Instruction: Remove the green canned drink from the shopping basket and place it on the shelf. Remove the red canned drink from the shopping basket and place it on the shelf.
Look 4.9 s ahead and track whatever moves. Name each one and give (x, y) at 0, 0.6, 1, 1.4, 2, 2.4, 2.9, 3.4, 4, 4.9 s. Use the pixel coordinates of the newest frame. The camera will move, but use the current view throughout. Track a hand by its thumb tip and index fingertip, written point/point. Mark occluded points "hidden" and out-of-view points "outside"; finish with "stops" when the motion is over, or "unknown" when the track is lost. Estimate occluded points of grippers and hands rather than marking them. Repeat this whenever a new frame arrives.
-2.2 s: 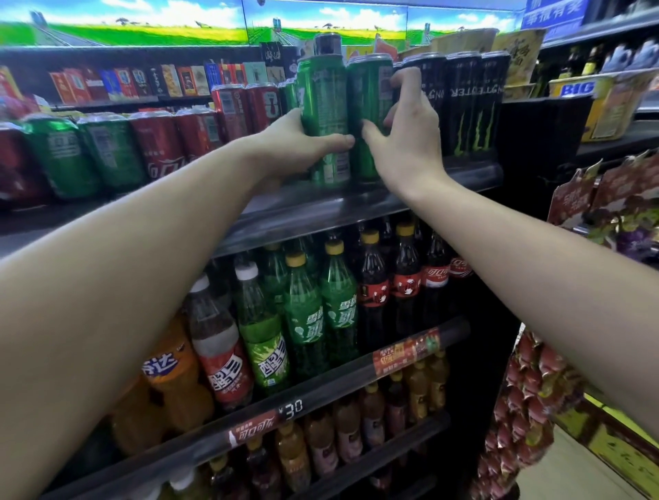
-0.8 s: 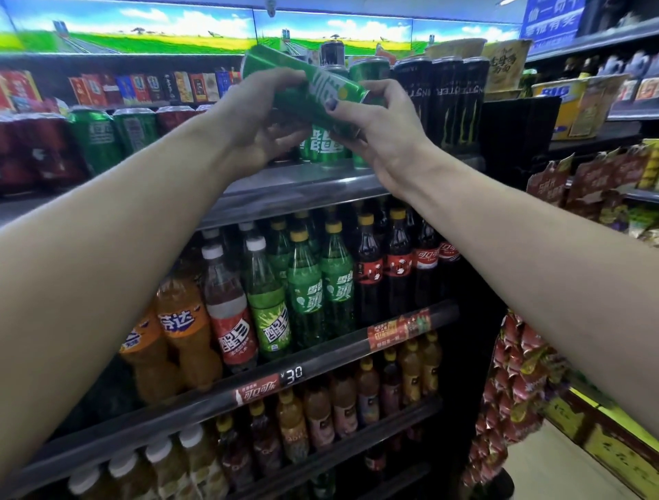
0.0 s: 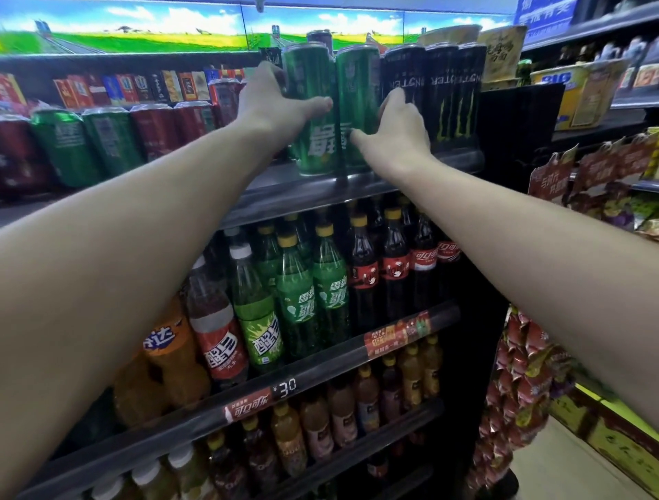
tall green Sprite can: (312, 108) (332, 106) (331, 106) (330, 106) (329, 105) (329, 107) hidden hidden hidden hidden
tall green Sprite can: (358, 103) (372, 100) (372, 97) (371, 94) (373, 94) (372, 97) hidden hidden hidden hidden
left hand: (330, 100)/(294, 85) (347, 134)/(316, 120) (347, 134)/(295, 112) (356, 127)/(299, 122) (360, 93)/(309, 123) (355, 102)/(291, 102) (308, 384)/(301, 378) outside outside outside
right hand: (352, 126)/(384, 103) (369, 130)/(394, 113) (366, 128)/(387, 107) (357, 126)/(382, 93) (348, 144)/(372, 103) (354, 150)/(372, 123) (325, 333)/(328, 328) outside outside outside

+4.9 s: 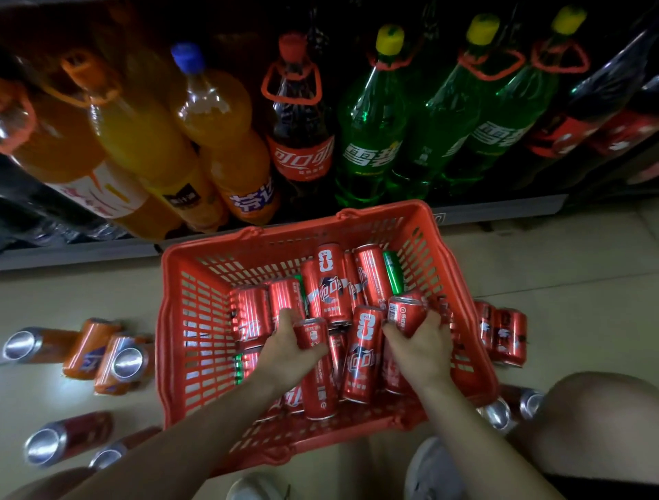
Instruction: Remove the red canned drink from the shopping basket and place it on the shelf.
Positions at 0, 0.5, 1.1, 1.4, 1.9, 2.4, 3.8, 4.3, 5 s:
bunch of four red Coca-Cola cans: (350, 345) (358, 352) (355, 355) (360, 347) (329, 282) (331, 295) (410, 132) hidden hidden
left hand: (323, 347)/(304, 324) (354, 337)/(337, 325) (350, 313)/(347, 316) (357, 305)/(351, 297) (310, 231)/(334, 255) (332, 265)/(308, 267) unknown
right hand: (385, 323)/(419, 317) (381, 326)/(396, 321) (357, 316)/(369, 310) (368, 309)/(376, 294) (334, 252)/(343, 250) (335, 249)/(332, 261) (397, 139)/(421, 76) unknown

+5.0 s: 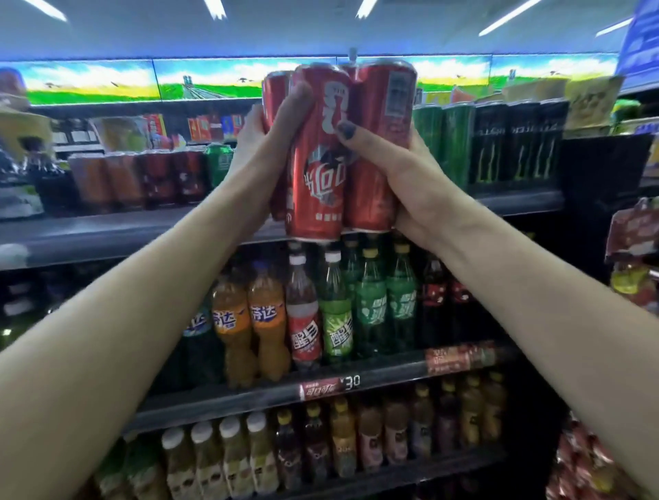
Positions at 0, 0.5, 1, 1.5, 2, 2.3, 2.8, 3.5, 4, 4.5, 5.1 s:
bunch of four red Coca-Cola cans: (338, 149) (313, 129) (322, 156) (322, 156) (322, 158) (328, 157) (352, 154) (352, 154) (352, 153) (353, 153) (340, 156)
left hand: (330, 93)/(311, 110) (305, 88)/(305, 107) (307, 119)/(298, 133) (310, 128)/(298, 133) (317, 160)/(292, 133) (327, 160)/(307, 135) (355, 153)/(316, 141) (348, 159)/(329, 161) (341, 170)/(335, 185) (350, 171)/(339, 188) (314, 172)/(313, 163)
right hand: (336, 143)/(345, 126) (308, 125)/(322, 112) (317, 147)/(331, 135) (321, 156)/(323, 148) (322, 157)/(331, 146) (334, 165)/(358, 137) (369, 174)/(391, 124) (361, 169)/(385, 114) (362, 168)/(382, 136) (358, 174)/(374, 155) (357, 161)/(357, 155)

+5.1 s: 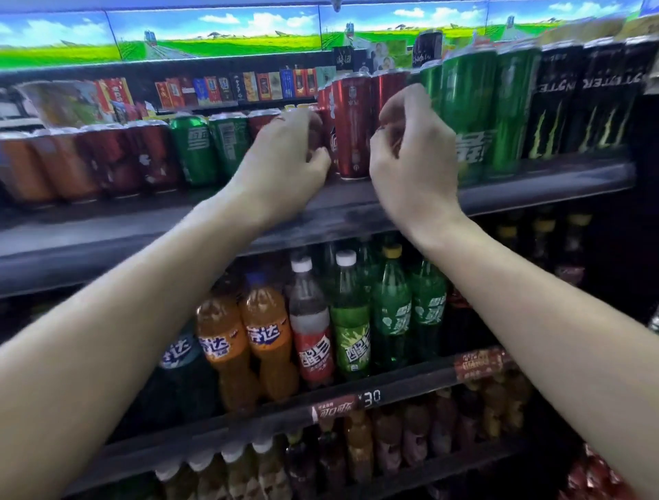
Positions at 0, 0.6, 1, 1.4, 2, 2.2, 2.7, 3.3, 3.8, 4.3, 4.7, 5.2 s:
left hand: (321, 148)/(318, 134) outside outside outside outside outside outside outside outside outside outside outside
right hand: (384, 130)/(383, 122) outside outside outside outside outside outside outside outside outside outside outside

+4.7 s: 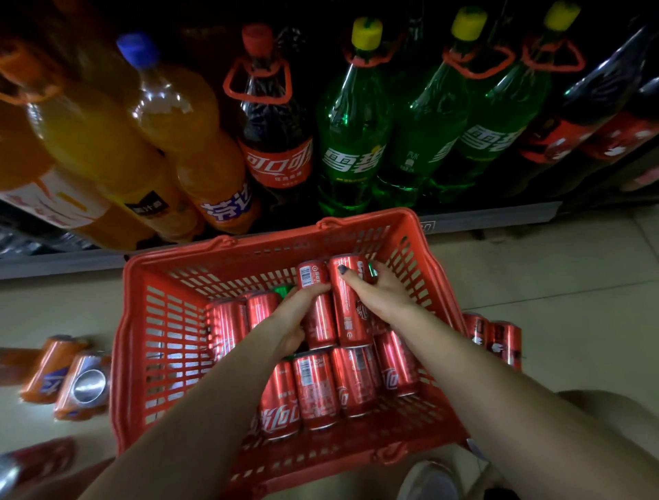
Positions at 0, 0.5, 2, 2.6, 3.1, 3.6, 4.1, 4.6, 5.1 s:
bunch of red Coca-Cola cans: (335, 302) (326, 299) (345, 273) hidden hidden hidden hidden hidden hidden
tall red Coca-Cola can: (373, 309) (352, 297) (509, 214) hidden hidden hidden hidden hidden hidden
left hand: (335, 286)/(334, 291) (338, 275)/(331, 284) (376, 243)/(319, 207) unknown
right hand: (339, 266)/(352, 269) (327, 274)/(339, 286) (362, 282)/(386, 209) unknown

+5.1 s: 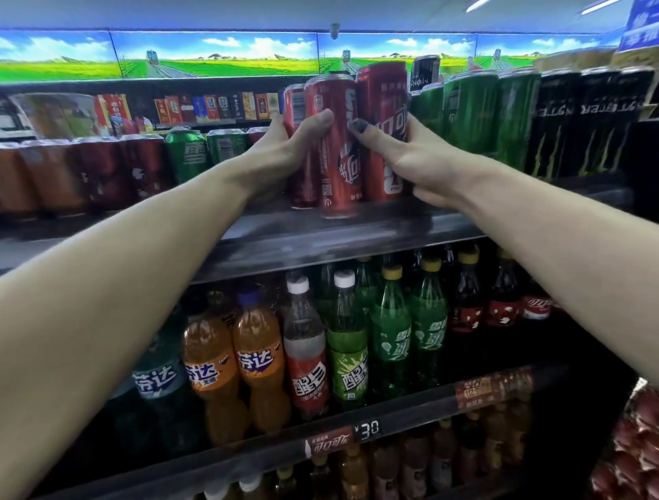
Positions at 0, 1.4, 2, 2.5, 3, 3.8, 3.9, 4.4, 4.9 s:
bunch of red Coca-Cola cans: (326, 144) (361, 143) (375, 142) (423, 175) (423, 175) (367, 143) (366, 144) (367, 144) (384, 147)
tall red Coca-Cola can: (384, 132) (414, 143) (445, 128) (474, 85) (425, 104) (416, 133) (414, 141) (415, 140) (428, 140)
left hand: (343, 113)/(312, 120) (381, 113)/(333, 119) (394, 106)/(313, 104) (438, 77)/(379, 97) (455, 62)/(396, 34) (388, 169)/(341, 151) (382, 169)/(337, 145) (370, 163)/(360, 166) (372, 152)/(353, 149)
right hand: (344, 124)/(354, 120) (392, 98)/(423, 81) (429, 79)/(471, 52) (524, 57)/(509, 70) (415, 149)/(428, 117) (404, 148)/(429, 104) (406, 157)/(429, 112) (400, 164)/(444, 103) (410, 164)/(456, 120)

